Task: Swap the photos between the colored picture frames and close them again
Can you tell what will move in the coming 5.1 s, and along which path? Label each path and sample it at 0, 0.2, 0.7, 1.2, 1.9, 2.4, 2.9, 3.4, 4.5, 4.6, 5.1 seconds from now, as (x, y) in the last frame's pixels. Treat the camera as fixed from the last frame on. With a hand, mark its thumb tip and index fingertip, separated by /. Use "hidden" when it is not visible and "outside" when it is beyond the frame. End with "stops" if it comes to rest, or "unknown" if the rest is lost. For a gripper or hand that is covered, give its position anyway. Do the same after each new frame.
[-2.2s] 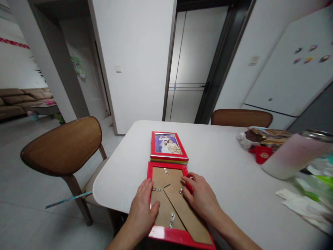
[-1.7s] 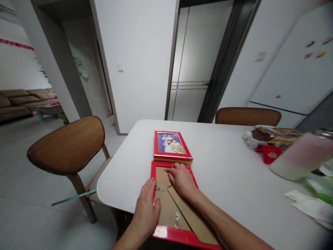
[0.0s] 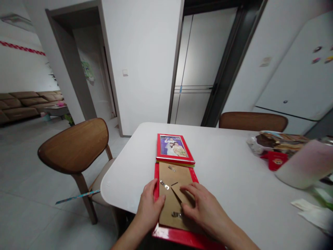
red picture frame: (180, 200) (180, 200) (180, 200) (189, 205) (190, 204) stops
brown frame backing board: (177, 194) (163, 191) (133, 189) (136, 190) (133, 188) stops
photo of couple with red dress: hidden hidden (180, 199) (189, 204) (158, 189) (159, 195) (159, 195) (160, 175) (190, 200) stops
left hand: (161, 195)/(158, 179) (155, 185)/(154, 175) (126, 181)/(125, 175) (135, 184)/(134, 171) (148, 197)/(146, 178) (143, 207)/(142, 195) (156, 229)/(167, 202) (151, 200)/(157, 182) (183, 241)/(185, 212) (184, 241)/(184, 212) (162, 242)/(164, 205)
right hand: (184, 203)/(178, 191) (175, 201)/(170, 187) (197, 193)/(197, 180) (206, 191)/(204, 176) (207, 189)/(207, 177) (209, 193)/(208, 184) (192, 193)/(190, 182) (178, 194)/(173, 187) (203, 184)/(192, 178) (203, 183)/(194, 178) (195, 185)/(194, 178)

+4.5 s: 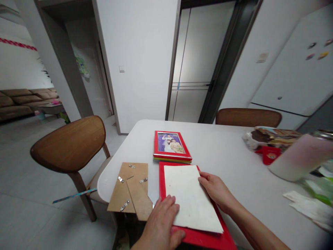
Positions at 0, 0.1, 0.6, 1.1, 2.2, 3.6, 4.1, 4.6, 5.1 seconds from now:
brown frame backing board: (131, 186) (131, 186) (131, 186) (133, 186) (186, 194) (185, 197) (185, 194) stops
left hand: (180, 235)/(182, 207) (181, 235)/(181, 208) (159, 237)/(161, 201) (126, 210)/(131, 191) (192, 244)/(183, 207) outside/(181, 207) outside/(184, 206) outside/(183, 209) (188, 249)/(181, 208)
right hand: (199, 179)/(189, 173) (199, 179)/(191, 174) (192, 181)/(191, 174) (141, 207)/(139, 186) (203, 204)/(196, 194) (178, 168)/(178, 171) (170, 185)/(167, 190) (201, 224)/(186, 224) (200, 233)/(187, 230)

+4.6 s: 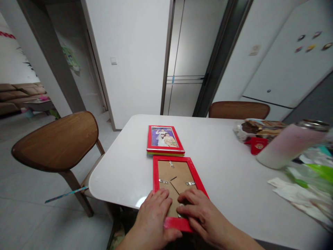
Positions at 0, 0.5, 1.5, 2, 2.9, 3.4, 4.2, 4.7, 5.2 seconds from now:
red picture frame: (177, 188) (178, 188) (236, 180) (230, 173) (225, 172) stops
brown frame backing board: (177, 187) (177, 186) (233, 178) hidden hidden hidden hidden hidden hidden
red picture frame: (164, 138) (164, 138) (164, 138) (164, 138) (164, 138) (167, 169) (167, 191) (165, 189) (165, 189)
purple wedding photo: (164, 138) (164, 138) (164, 138) (164, 138) (164, 138) (169, 171) hidden hidden hidden
left hand: (181, 240)/(175, 201) (179, 238)/(173, 200) (255, 237)/(221, 188) (225, 196)/(216, 175) (158, 155)/(155, 154) (157, 175)/(155, 164) (197, 238)/(197, 218) (172, 246)/(167, 198) (172, 243)/(167, 194)
right hand: (191, 215)/(177, 215) (190, 223)/(178, 221) (227, 191)/(220, 177) (247, 168)/(241, 160) (166, 155)/(163, 151) (184, 163)/(184, 149) (188, 188)/(184, 175) (183, 182)/(179, 182) (172, 202)/(161, 199)

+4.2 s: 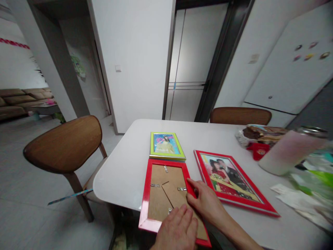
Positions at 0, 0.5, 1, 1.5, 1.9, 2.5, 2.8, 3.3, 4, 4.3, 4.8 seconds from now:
red picture frame: (169, 194) (167, 192) (167, 192) (167, 192) (167, 192) (167, 192) (167, 192) (167, 192) (175, 202) (175, 196) (182, 194)
purple wedding photo: hidden hidden hidden hidden hidden hidden hidden (167, 202) (173, 216) (172, 206) (142, 209)
brown frame backing board: (169, 192) (167, 190) (167, 190) (167, 190) (167, 190) (167, 190) (164, 192) (134, 185) (101, 215) stops
left hand: (199, 242)/(199, 221) (174, 248)/(169, 201) (174, 245)/(170, 197) (169, 240)/(160, 190) (161, 243)/(152, 189) outside/(149, 194) (156, 244)/(149, 192) (120, 188)/(119, 173) (161, 229)/(156, 195) (193, 242)/(191, 204) (124, 211)/(123, 195)
right hand: (190, 192)/(186, 179) (185, 185)/(181, 186) (175, 205)/(163, 202) (165, 198)/(160, 196) (154, 178)/(154, 178) (164, 180)/(163, 173) (173, 211)/(168, 193) (171, 196)/(171, 183) unknown

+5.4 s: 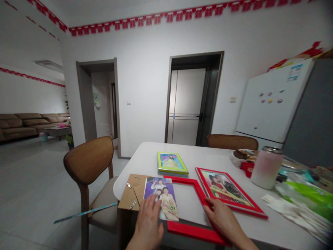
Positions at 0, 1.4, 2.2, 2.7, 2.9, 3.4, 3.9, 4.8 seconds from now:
purple wedding photo: (161, 198) (190, 200) (189, 201) (186, 202) (189, 199) (189, 199) hidden hidden
brown frame backing board: (134, 192) (134, 192) (134, 192) (134, 192) (138, 192) (173, 193) (186, 200) (182, 201)
left hand: (158, 224)/(161, 201) (185, 234)/(183, 210) (188, 241)/(189, 219) (162, 227)/(168, 203) (127, 212)/(131, 194) (168, 213)/(169, 201) (189, 231)/(183, 216) (184, 234)/(178, 209)
right hand: (205, 204)/(204, 199) (198, 193)/(189, 188) (196, 193)/(195, 194) (188, 188)/(191, 183) (153, 201)/(154, 190) (190, 207)/(183, 197) (202, 217)/(196, 208) (197, 211)/(189, 208)

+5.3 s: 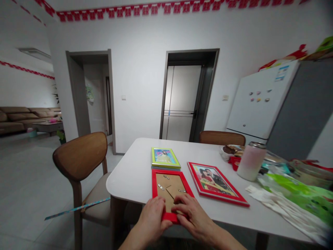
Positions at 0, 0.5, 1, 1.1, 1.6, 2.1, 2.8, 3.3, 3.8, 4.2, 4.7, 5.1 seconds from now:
red picture frame: (173, 194) (173, 194) (172, 199) (172, 198) (172, 195) (203, 172) (215, 175) (215, 178) stops
brown frame backing board: (173, 192) (173, 192) (173, 199) (173, 199) (172, 195) hidden hidden hidden hidden hidden hidden hidden
lime green picture frame: (165, 157) (165, 157) (165, 157) (165, 157) (165, 157) (165, 157) (165, 157) (165, 157) (170, 172) (168, 190) (169, 195) (169, 195)
left hand: (171, 223)/(167, 201) (171, 228)/(167, 203) (171, 239)/(166, 207) (171, 241)/(166, 207) (168, 230)/(166, 203) (197, 180)/(186, 170) (201, 184)/(200, 174) (156, 169)/(154, 160) (161, 179)/(160, 173) (160, 183)/(159, 173) (150, 197)/(146, 181) (150, 198)/(147, 181)
right hand: (178, 212)/(171, 211) (161, 193)/(161, 198) (167, 179)/(167, 181) (167, 178)/(168, 180) (188, 172)/(185, 175) (200, 180)/(197, 174) (230, 180)/(227, 176) (176, 163)/(175, 161) (184, 164)/(181, 163) (164, 217)/(154, 196) (158, 223)/(149, 210) (180, 189)/(176, 191)

